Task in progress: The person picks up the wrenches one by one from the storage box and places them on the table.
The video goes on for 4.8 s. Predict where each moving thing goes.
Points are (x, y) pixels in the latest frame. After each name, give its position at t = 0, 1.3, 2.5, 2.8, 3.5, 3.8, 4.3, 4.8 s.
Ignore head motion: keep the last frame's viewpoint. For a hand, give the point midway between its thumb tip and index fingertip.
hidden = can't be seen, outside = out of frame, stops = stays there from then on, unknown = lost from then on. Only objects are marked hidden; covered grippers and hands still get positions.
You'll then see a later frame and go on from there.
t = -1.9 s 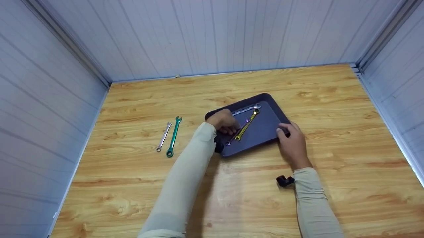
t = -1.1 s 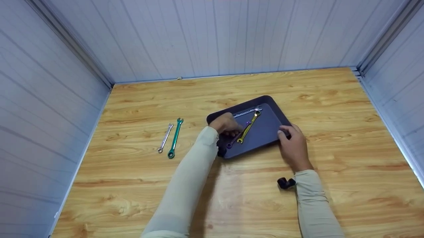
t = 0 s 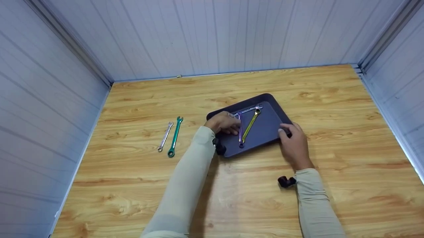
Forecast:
purple wrench: (240, 130) (239, 131) (238, 125) (237, 123) (236, 123) (236, 122) (235, 121) (232, 120)
left hand: (238, 124) (238, 126) (237, 121) (237, 120) (235, 118) (234, 117) (234, 117) (229, 115)

